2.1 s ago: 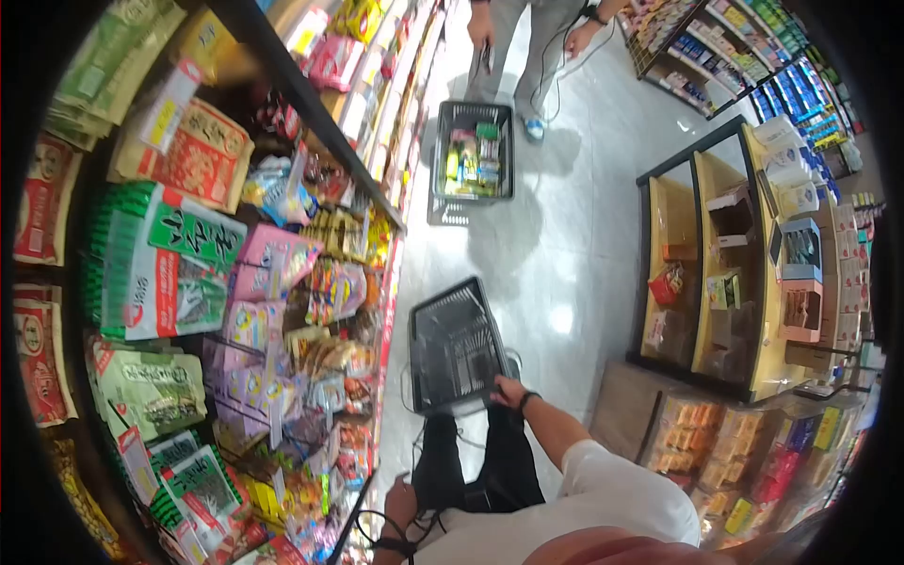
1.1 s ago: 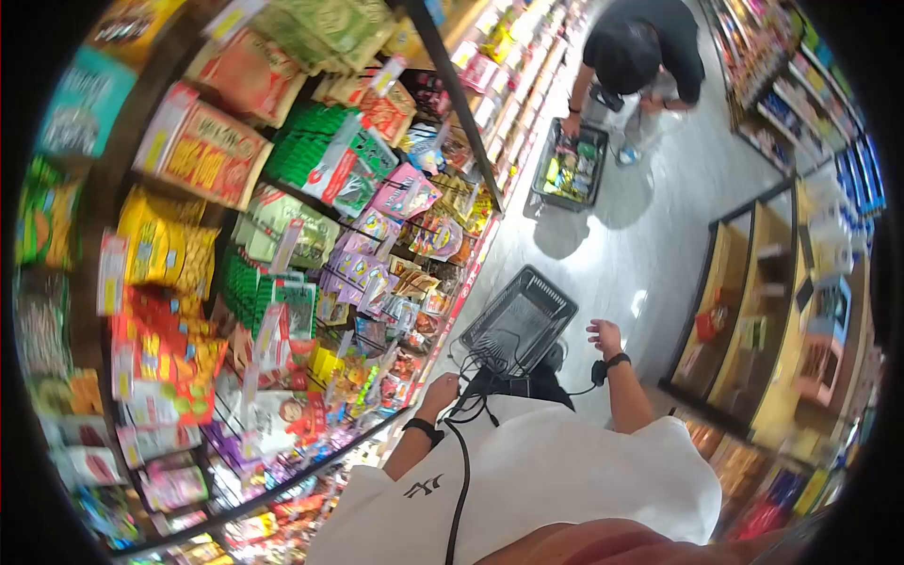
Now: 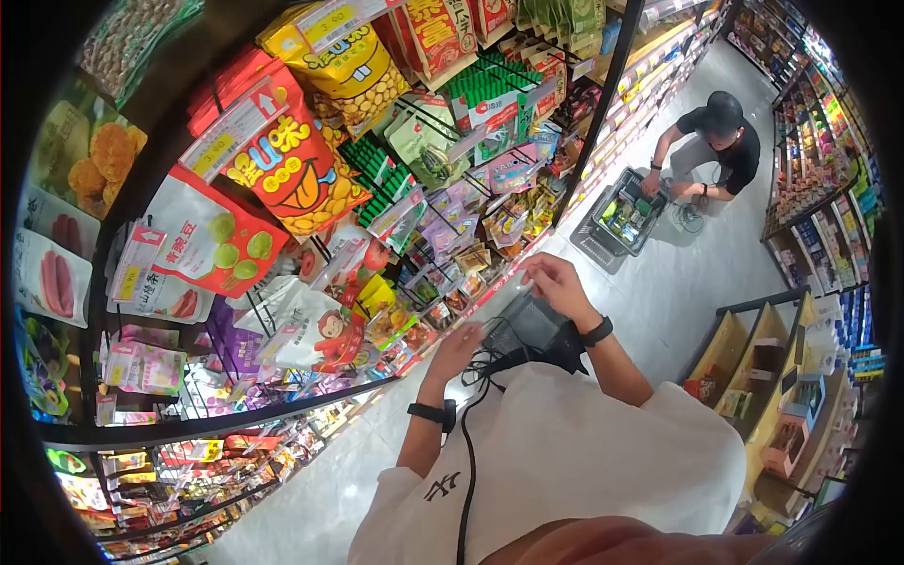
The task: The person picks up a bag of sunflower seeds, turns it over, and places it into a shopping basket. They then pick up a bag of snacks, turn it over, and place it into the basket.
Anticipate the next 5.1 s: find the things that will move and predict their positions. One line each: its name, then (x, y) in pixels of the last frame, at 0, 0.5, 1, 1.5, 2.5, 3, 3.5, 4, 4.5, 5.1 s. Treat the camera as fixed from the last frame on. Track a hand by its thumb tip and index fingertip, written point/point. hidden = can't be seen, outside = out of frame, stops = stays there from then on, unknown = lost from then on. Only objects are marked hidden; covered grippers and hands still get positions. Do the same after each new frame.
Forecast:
left hand: (478, 334)/(482, 327) (620, 295)/(617, 281) (649, 327)/(643, 327) (605, 384)/(603, 374) (602, 342)/(596, 346) (618, 421)/(613, 418) (680, 520)/(662, 517) unknown
right hand: (532, 271)/(522, 268) (578, 222)/(569, 223) (575, 290)/(572, 285) (564, 359)/(558, 359) (602, 263)/(597, 267) (574, 406)/(575, 411) (610, 470)/(611, 470) (644, 469)/(644, 469) (601, 437)/(601, 439) (667, 277)/(658, 280)

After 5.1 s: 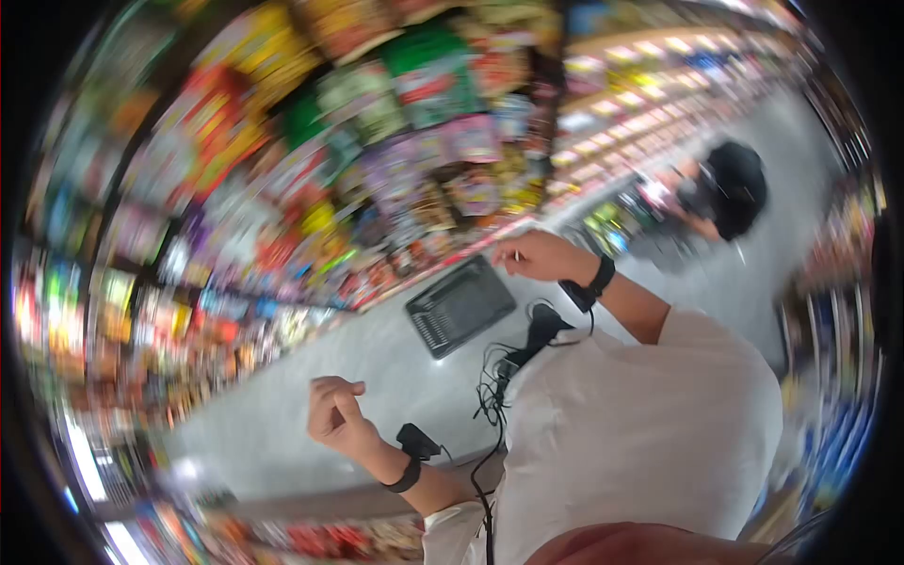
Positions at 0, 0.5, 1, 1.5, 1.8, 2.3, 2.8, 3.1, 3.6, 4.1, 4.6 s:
left hand: (350, 384)/(357, 387) (554, 281)/(552, 279) (573, 310)/(583, 299) (559, 318)/(563, 310) (560, 318)/(563, 313) (567, 313)/(569, 315) (577, 319)/(575, 318) (582, 339)/(577, 326) (572, 353)/(571, 337) (567, 347)/(564, 332) (558, 338)/(557, 322)
right hand: (512, 263)/(502, 262) (661, 286)/(655, 280) (650, 291)/(644, 289) (643, 285)/(638, 285) (644, 281)/(639, 281) (643, 285)/(638, 284) (649, 294)/(643, 292) (646, 302)/(642, 301) (639, 308)/(634, 307) (629, 303)/(626, 304) (624, 296)/(620, 298)

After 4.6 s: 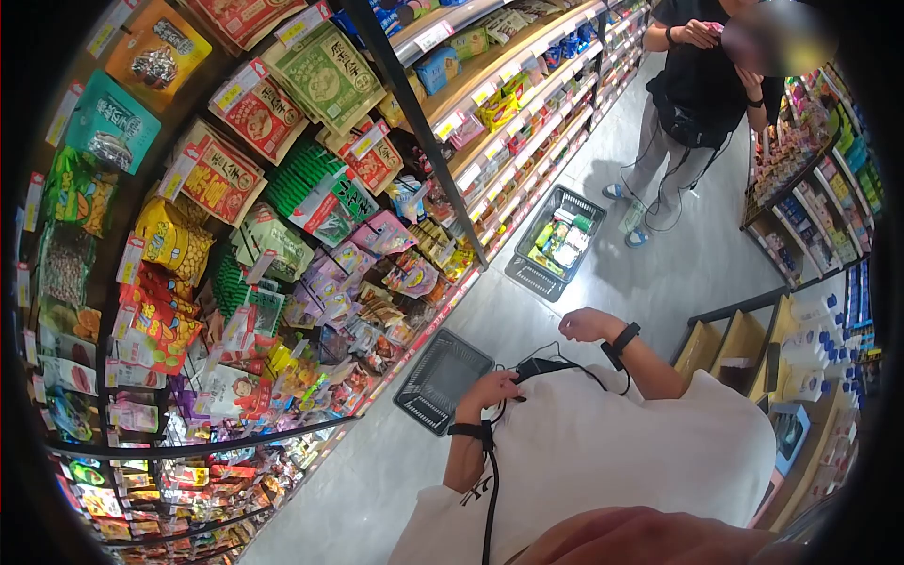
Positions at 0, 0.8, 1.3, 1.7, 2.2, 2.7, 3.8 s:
green and white seed bag: (333, 206) (333, 206) (333, 206) (333, 206) (333, 206) (333, 204) (416, 358)
left hand: (520, 393)/(516, 377) (502, 407)/(499, 391) (485, 413)/(483, 394) (454, 409)/(457, 399) (352, 307)/(342, 288) (318, 197)/(294, 182) (403, 359)/(392, 362)
right hand: (565, 331)/(564, 333) (541, 354)/(541, 353) (522, 360)/(524, 358) (495, 357)/(499, 358) (486, 302)/(483, 305) (480, 232)/(479, 234) (468, 273)/(472, 277)

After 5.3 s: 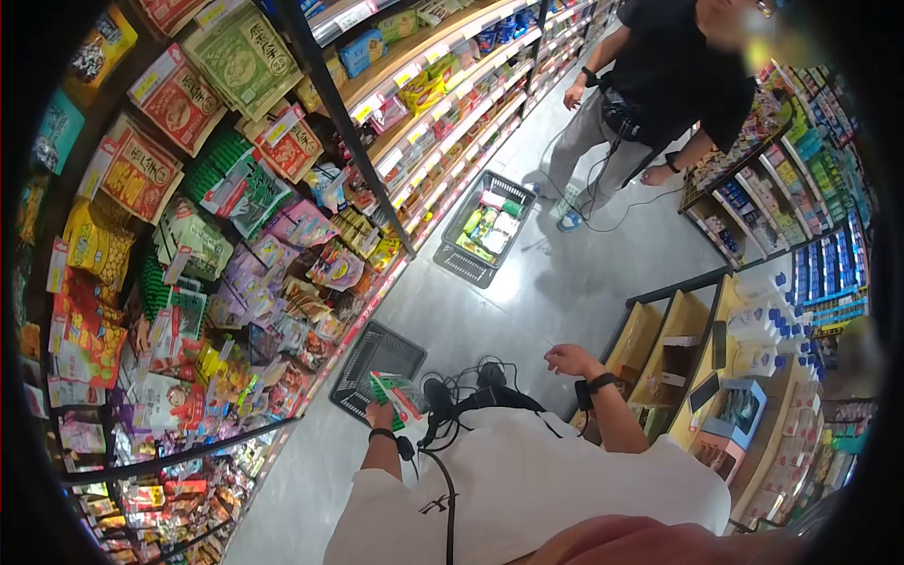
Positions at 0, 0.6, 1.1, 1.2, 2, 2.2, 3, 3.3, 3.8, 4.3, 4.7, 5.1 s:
green and white seed bag: (394, 397) (388, 387) (394, 371) (394, 371) (394, 371) (394, 371) (394, 371) (394, 371) (394, 371) hidden hidden hidden
red and tan sunflower seed bag: (290, 145) (290, 145) (290, 145) (290, 145) (290, 145) (290, 145) (289, 145) (277, 148) (309, 165) (325, 205) (323, 187) (319, 203)
left hand: (389, 400)/(383, 399) (368, 388)/(370, 391) (398, 404)/(399, 403) (401, 417)/(404, 417) (373, 371)/(374, 366) (328, 345)/(334, 338) (306, 341)/(309, 334) (311, 331)/(314, 323) (312, 311)/(317, 306) (325, 231)/(330, 228) (317, 208)/(322, 206) (313, 225)/(320, 222)
right hand: (547, 357)/(546, 359) (498, 386)/(497, 391) (454, 387)/(456, 389) (456, 386)/(458, 389) (514, 325)/(508, 327) (474, 306)/(471, 308) (291, 173)/(309, 155) (286, 160)/(298, 140) (322, 169)/(328, 159) (355, 203)/(350, 198) (353, 176)/(349, 183) (348, 188)/(346, 198)

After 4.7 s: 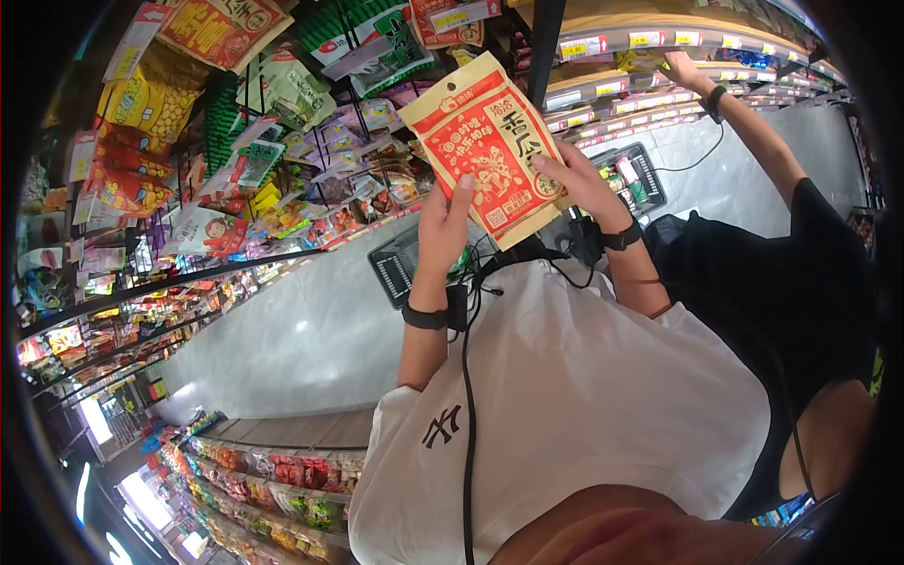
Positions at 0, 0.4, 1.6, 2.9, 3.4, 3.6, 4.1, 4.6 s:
red and tan sunflower seed bag: (489, 153) (473, 170) (427, 194) (441, 199) (408, 234) (402, 239) (414, 248) (415, 250)
left hand: (467, 178)/(473, 167) (452, 194)/(461, 183) (408, 217)/(420, 209) (441, 276)/(428, 225) (397, 247)/(326, 202) (385, 241)/(348, 210) (378, 247)/(370, 229) (383, 247)/(373, 229)
right hand: (533, 157)/(520, 148) (519, 170)/(506, 165) (477, 185)/(484, 152) (487, 238)/(448, 199) (468, 228)/(448, 199) (462, 220)/(444, 217) (458, 213)/(447, 213) (456, 214)/(444, 214)

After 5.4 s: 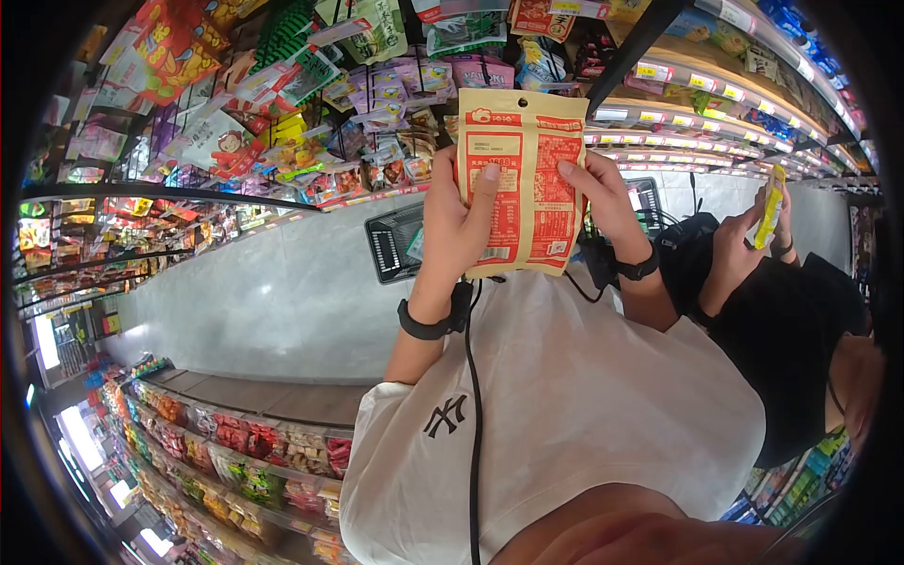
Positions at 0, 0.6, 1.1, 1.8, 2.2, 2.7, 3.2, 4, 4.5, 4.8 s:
red and tan sunflower seed bag: (521, 182) (489, 217) (495, 227) (499, 217) (467, 241) (461, 244) (458, 233) stops
left hand: (495, 166)/(477, 153) (474, 215)/(460, 182) (457, 246)/(450, 230) (489, 319)/(479, 288) (494, 333)/(489, 312) (482, 321)/(477, 309) (475, 310)/(478, 296) (476, 247)/(473, 243) (494, 247)/(489, 244) (495, 247)/(493, 249)
right hand: (562, 162)/(545, 164) (515, 186)/(518, 183) (499, 207)/(508, 204) (507, 205)/(515, 203) (468, 238)/(475, 238) (471, 250)/(472, 252) (535, 206)/(537, 208) (614, 1)/(600, 3) outside outside

